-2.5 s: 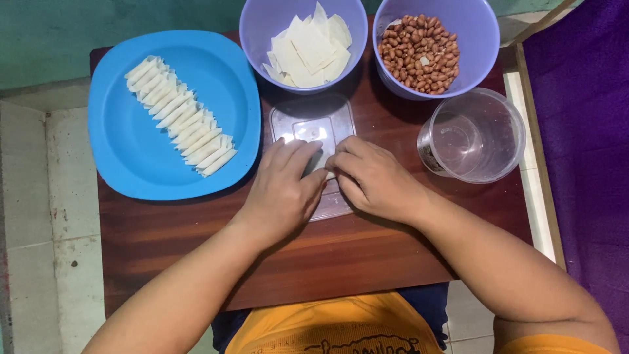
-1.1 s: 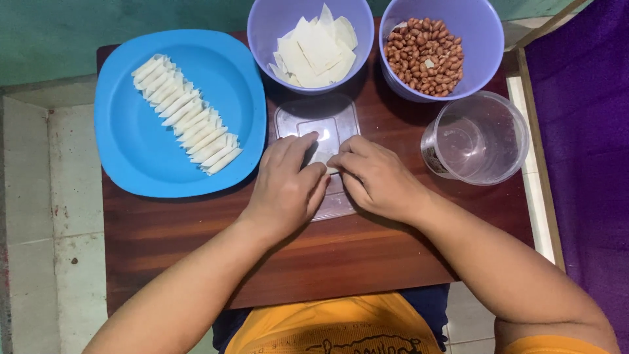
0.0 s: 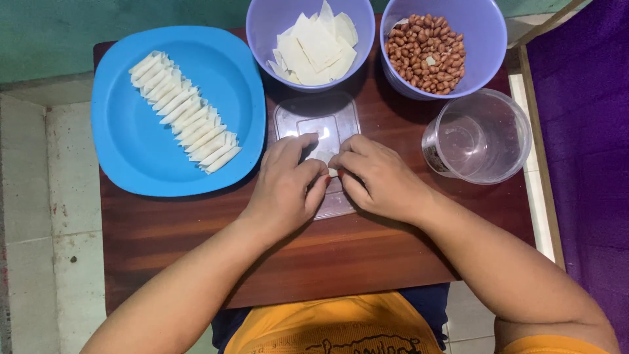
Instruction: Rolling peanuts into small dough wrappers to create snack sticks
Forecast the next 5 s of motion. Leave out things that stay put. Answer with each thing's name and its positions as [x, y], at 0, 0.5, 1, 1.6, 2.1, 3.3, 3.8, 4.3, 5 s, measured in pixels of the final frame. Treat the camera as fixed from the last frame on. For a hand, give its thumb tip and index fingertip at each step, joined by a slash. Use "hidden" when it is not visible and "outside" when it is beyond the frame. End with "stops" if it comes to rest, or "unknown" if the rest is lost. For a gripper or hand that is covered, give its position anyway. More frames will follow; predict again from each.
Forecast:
left hand: [324, 175]/[325, 172] [326, 180]/[327, 176] [328, 186]/[329, 183] [329, 188]/[329, 185] [326, 195]/[325, 191] [330, 191]/[330, 186] [331, 193]/[329, 185] [332, 187]/[329, 183] [328, 188]/[328, 182]
right hand: [342, 174]/[335, 169] [344, 174]/[336, 169] [339, 174]/[334, 168] [341, 178]/[336, 174] [337, 199]/[338, 191] [338, 189]/[338, 186] [344, 182]/[338, 179] [344, 179]/[339, 178] [335, 187]/[340, 184]

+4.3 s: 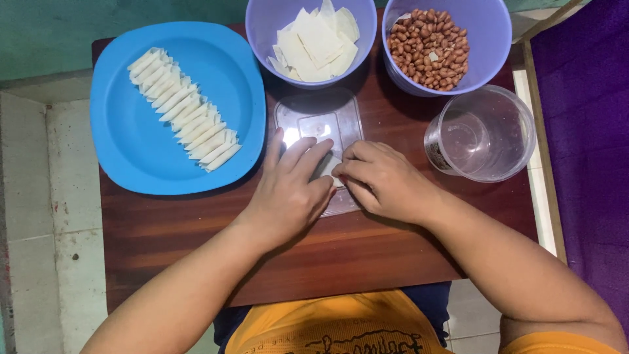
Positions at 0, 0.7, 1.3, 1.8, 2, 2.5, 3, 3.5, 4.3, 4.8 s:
left hand: [332, 185]/[330, 181] [329, 185]/[329, 180] [330, 185]/[329, 181] [330, 182]/[328, 177] [331, 181]/[330, 177] [329, 177]/[328, 172] [331, 179]/[332, 170] [329, 182]/[330, 172] [332, 178]/[330, 171] [331, 171]/[327, 167]
right hand: [345, 177]/[340, 176] [335, 185]/[341, 182] [339, 178]/[336, 175] [343, 177]/[337, 172] [342, 179]/[339, 174] [340, 180]/[341, 174] [341, 185]/[338, 172] [342, 187]/[335, 170] [340, 174]/[341, 170] [339, 171]/[336, 166]

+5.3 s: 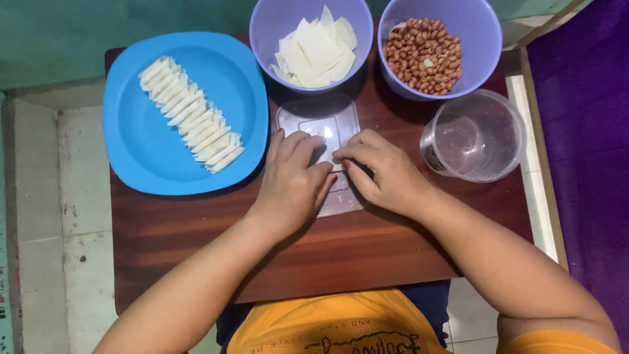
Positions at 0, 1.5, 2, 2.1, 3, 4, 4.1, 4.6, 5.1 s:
rolled white dough wrapper: [336, 167] [335, 172] [342, 178] [342, 178] [350, 171] [343, 176] [342, 176] [344, 175] [159, 102]
left hand: [332, 169]/[330, 166] [335, 178]/[337, 178] [340, 177]/[349, 181] [339, 178]/[347, 185] [341, 187]/[344, 177] [343, 179]/[344, 173] [343, 180]/[344, 172] [341, 182]/[342, 176] [154, 113]/[156, 107]
right hand: [345, 160]/[334, 156] [332, 177]/[338, 180] [335, 179]/[333, 165] [332, 183]/[331, 173] [334, 179]/[341, 173] [342, 180]/[342, 173] [342, 180]/[342, 173] [342, 178]/[340, 172] [344, 180]/[341, 165]

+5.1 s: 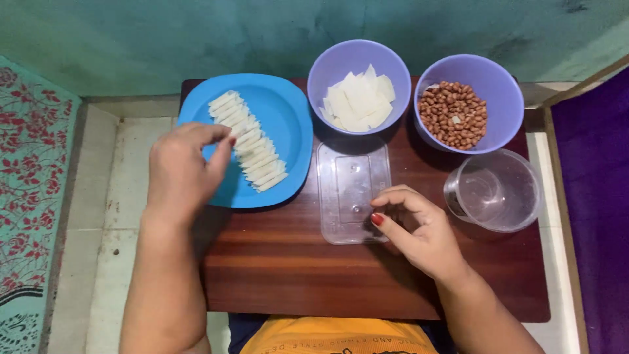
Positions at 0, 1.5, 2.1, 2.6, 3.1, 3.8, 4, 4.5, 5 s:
left hand: [227, 141]/[229, 137] [247, 149]/[251, 150] [245, 149]/[249, 146] [248, 144]/[254, 134] [290, 148]/[255, 113] [295, 150]/[258, 117] [295, 150]/[257, 117] [279, 142]/[251, 102] [280, 147]/[276, 116]
right hand: [376, 215]/[375, 202] [366, 222]/[363, 213] [364, 223]/[361, 214] [364, 224]/[361, 215] [362, 228]/[359, 217] [360, 230]/[358, 221] [360, 231]/[358, 222] [360, 228]/[358, 221] [365, 223]/[361, 213]

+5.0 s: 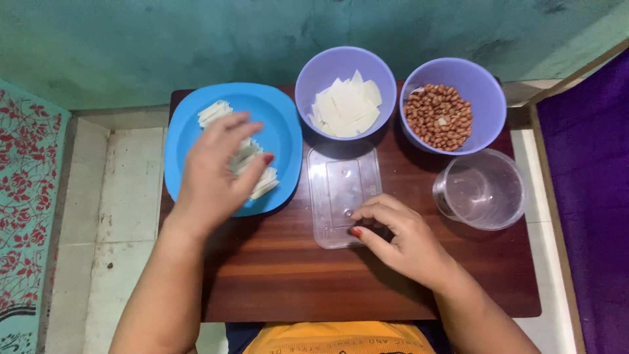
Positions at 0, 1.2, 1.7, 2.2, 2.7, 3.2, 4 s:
square white dough wrapper: hidden hidden [360, 159] [356, 168] [357, 179] stops
square white dough wrapper: hidden hidden [358, 158] [354, 167] [356, 179] stops
left hand: [268, 155]/[263, 125] [345, 96]/[337, 99] [351, 164]/[353, 157] [361, 185]/[359, 172] [358, 191]/[355, 173] [348, 183]/[347, 169] [350, 181]/[348, 169]
right hand: [356, 227]/[351, 218] [445, 187]/[435, 153] [363, 178]/[360, 169] [358, 174]/[359, 171] [361, 173]/[360, 172] [360, 176]/[359, 175] [356, 183]/[358, 176]

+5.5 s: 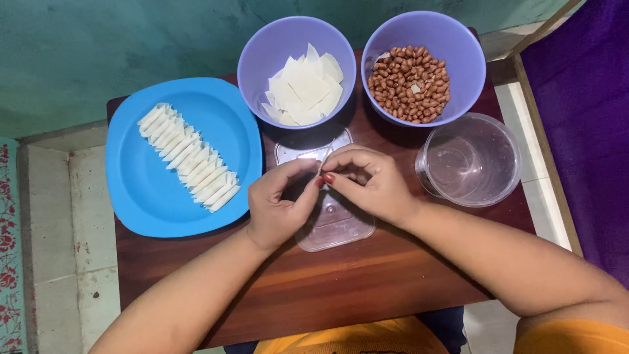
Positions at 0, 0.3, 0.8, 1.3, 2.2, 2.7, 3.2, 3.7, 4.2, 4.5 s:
square white dough wrapper: [323, 165] [323, 165] [325, 166] [325, 166] [327, 166] [327, 177] [332, 171] [329, 210] [326, 206] [328, 203]
square white dough wrapper: [322, 165] [322, 165] [323, 166] [323, 166] [325, 166] [322, 175] [308, 174] [304, 172] [310, 167] [307, 166]
left hand: [320, 178]/[317, 161] [317, 174]/[317, 164] [320, 176]/[319, 168] [321, 176]/[319, 167] [321, 176]/[322, 166] [314, 173]/[314, 162] [302, 170]/[301, 155] [284, 166]/[286, 148] [290, 163]/[304, 147] [279, 171]/[300, 162]
right hand: [326, 177]/[325, 168] [327, 175]/[325, 170] [327, 176]/[325, 172] [326, 177]/[323, 177] [327, 176]/[324, 176] [332, 172]/[329, 173] [334, 170]/[335, 147] [330, 197]/[317, 172] [331, 206]/[339, 197] [338, 195]/[336, 193]

